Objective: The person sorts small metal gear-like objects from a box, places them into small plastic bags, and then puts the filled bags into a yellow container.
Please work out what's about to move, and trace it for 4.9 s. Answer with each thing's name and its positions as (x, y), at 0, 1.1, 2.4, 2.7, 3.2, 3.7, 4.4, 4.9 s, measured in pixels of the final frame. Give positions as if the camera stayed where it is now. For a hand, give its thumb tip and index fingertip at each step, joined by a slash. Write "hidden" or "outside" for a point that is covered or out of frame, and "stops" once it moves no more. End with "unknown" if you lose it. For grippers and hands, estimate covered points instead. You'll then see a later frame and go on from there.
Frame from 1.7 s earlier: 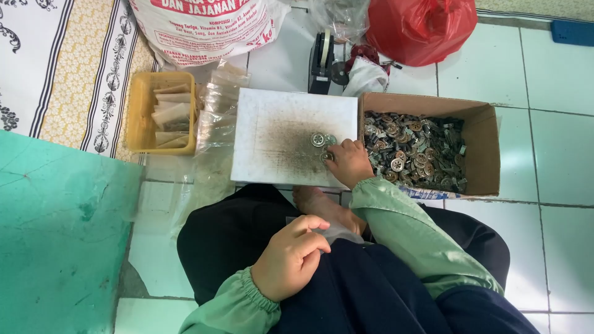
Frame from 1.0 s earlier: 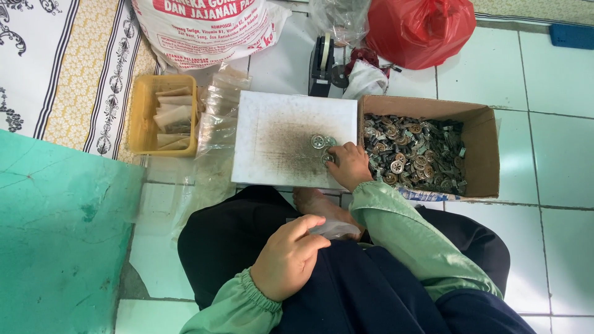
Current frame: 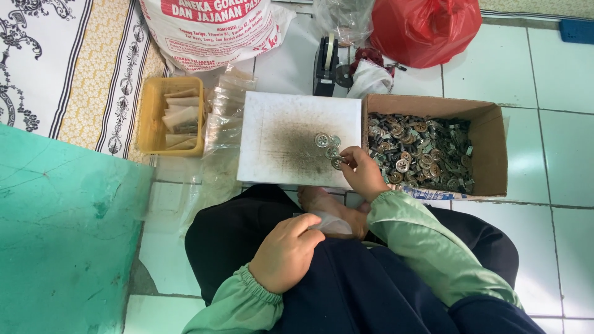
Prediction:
small clear plastic bag: (330, 224) (322, 206) (317, 208) (317, 210) (326, 217) (336, 204) (329, 201) (266, 168)
left hand: (315, 243)/(322, 237) (308, 217)/(325, 213) (301, 222)/(310, 216) (300, 224)/(309, 219) (305, 222)/(317, 204) (318, 193)/(335, 186) (305, 186)/(329, 176) (218, 162)/(226, 141)
right hand: (344, 167)/(343, 155) (335, 213)/(330, 219) (340, 231)/(334, 228) (337, 232)/(334, 226) (351, 241)/(341, 238) (344, 191)/(346, 190) (329, 185)/(322, 165) (329, 181)/(329, 178)

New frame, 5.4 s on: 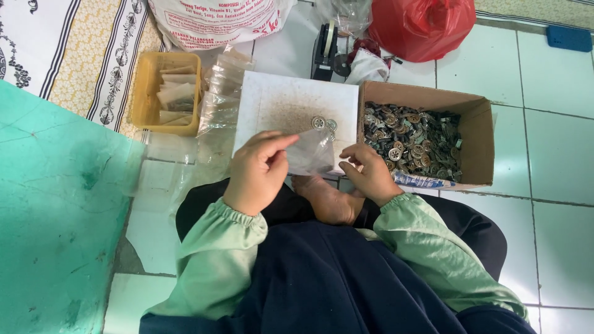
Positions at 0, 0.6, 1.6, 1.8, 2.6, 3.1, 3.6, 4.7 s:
small clear plastic bag: (309, 153) (323, 169) (317, 172) (314, 169) (321, 186) (316, 201) (314, 189) (324, 194)
round metal gear: (318, 122) (318, 122) (318, 122) (318, 122) (318, 122) (318, 121) (333, 179) hidden
left hand: (281, 153)/(299, 136) (304, 168)/(313, 174) (300, 169)/(313, 157) (294, 168)/(309, 153) (296, 188)/(316, 171) (297, 196)/(316, 179) (296, 187)/(308, 173) (300, 199)/(319, 183)
right hand: (342, 165)/(342, 156) (336, 173)/(336, 170) (333, 133)/(329, 127) (336, 134)/(337, 128) (339, 132)/(338, 125) (319, 126)/(325, 114) (330, 176)/(333, 170) (331, 139)/(334, 133)

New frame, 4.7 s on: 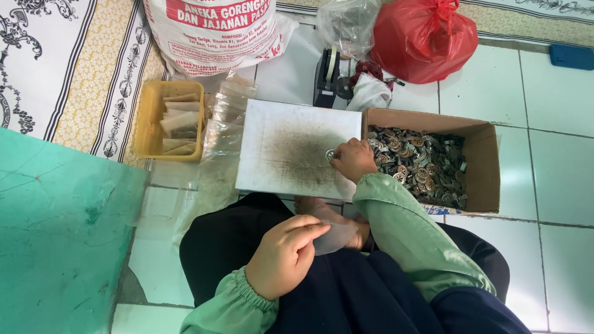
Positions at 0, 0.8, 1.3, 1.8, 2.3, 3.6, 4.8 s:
small clear plastic bag: (332, 238) (333, 235) (319, 228) (327, 247) (323, 230) (295, 189) (356, 215)
left hand: (308, 242)/(327, 226) (310, 238)/(327, 223) (303, 233)/(317, 222) (308, 251)/(324, 238) (325, 256)/(320, 216) (313, 219)/(319, 220) (333, 220)/(330, 231)
right hand: (336, 163)/(338, 157) (335, 162)/(333, 149) (331, 231)/(330, 223) (335, 242)/(338, 240) (348, 246)/(347, 237) (334, 233)/(334, 217) (364, 237)/(376, 207)

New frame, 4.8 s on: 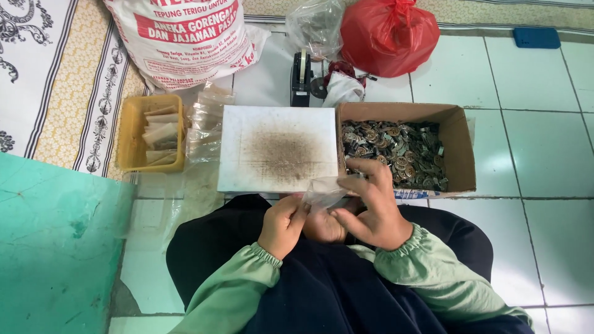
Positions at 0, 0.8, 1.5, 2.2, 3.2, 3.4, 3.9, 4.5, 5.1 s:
small clear plastic bag: (325, 193) (335, 200) (326, 110) (307, 151) (307, 158) (308, 159) (306, 159) (305, 158) (311, 163)
left hand: (306, 202)/(305, 214) (318, 214)/(320, 218) (307, 113)/(313, 109) (303, 186)/(305, 174) (304, 167)/(306, 140) (304, 166)/(306, 139) (306, 167)/(307, 142) (287, 205)/(294, 178) (301, 195)/(301, 191)
right hand: (330, 210)/(339, 179) (352, 211)/(354, 156) (342, 115)/(342, 108) (324, 203)/(322, 178) (310, 165)/(310, 142) (311, 165)/(310, 142) (312, 176)/(310, 150) (317, 182)/(313, 157) (333, 199)/(325, 193)

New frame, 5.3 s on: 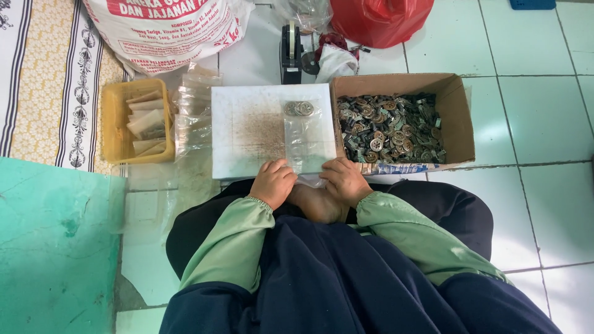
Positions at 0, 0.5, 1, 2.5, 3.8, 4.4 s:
left hand: (297, 177)/(295, 175) (288, 167)/(286, 155) (285, 168)/(286, 164) (289, 169)/(288, 162) (291, 170)/(293, 163) (295, 171)/(291, 171)
right hand: (327, 180)/(322, 175) (321, 169)/(320, 158) (316, 167)/(322, 155) (322, 169)/(321, 161) (320, 167)/(318, 155) (316, 165)/(316, 163)

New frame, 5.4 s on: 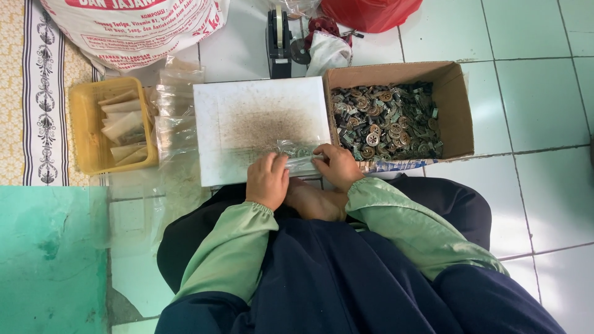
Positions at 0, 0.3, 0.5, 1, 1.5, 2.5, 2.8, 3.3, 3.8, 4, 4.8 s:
strip of clear tape: hidden hidden hidden hidden hidden hidden (284, 62) (284, 70) (292, 79) (296, 91) (319, 153)
left hand: (287, 169)/(285, 156) (301, 184)/(304, 160) (300, 186)/(303, 159) (297, 188)/(305, 159) (299, 184)/(306, 160) (302, 186)/(306, 160) (305, 186)/(307, 160) (306, 185)/(309, 160) (304, 185)/(308, 160) (305, 182)/(307, 159) (301, 188)/(311, 157)
right hand: (316, 163)/(316, 153) (316, 162)/(315, 150) (306, 181)/(303, 154) (309, 193)/(308, 154) (313, 120)/(312, 109) (287, 56)/(288, 61) (290, 57)/(289, 56) (286, 75)/(290, 71) (293, 84)/(298, 84) (296, 86)/(304, 82) (336, 150)/(336, 144)

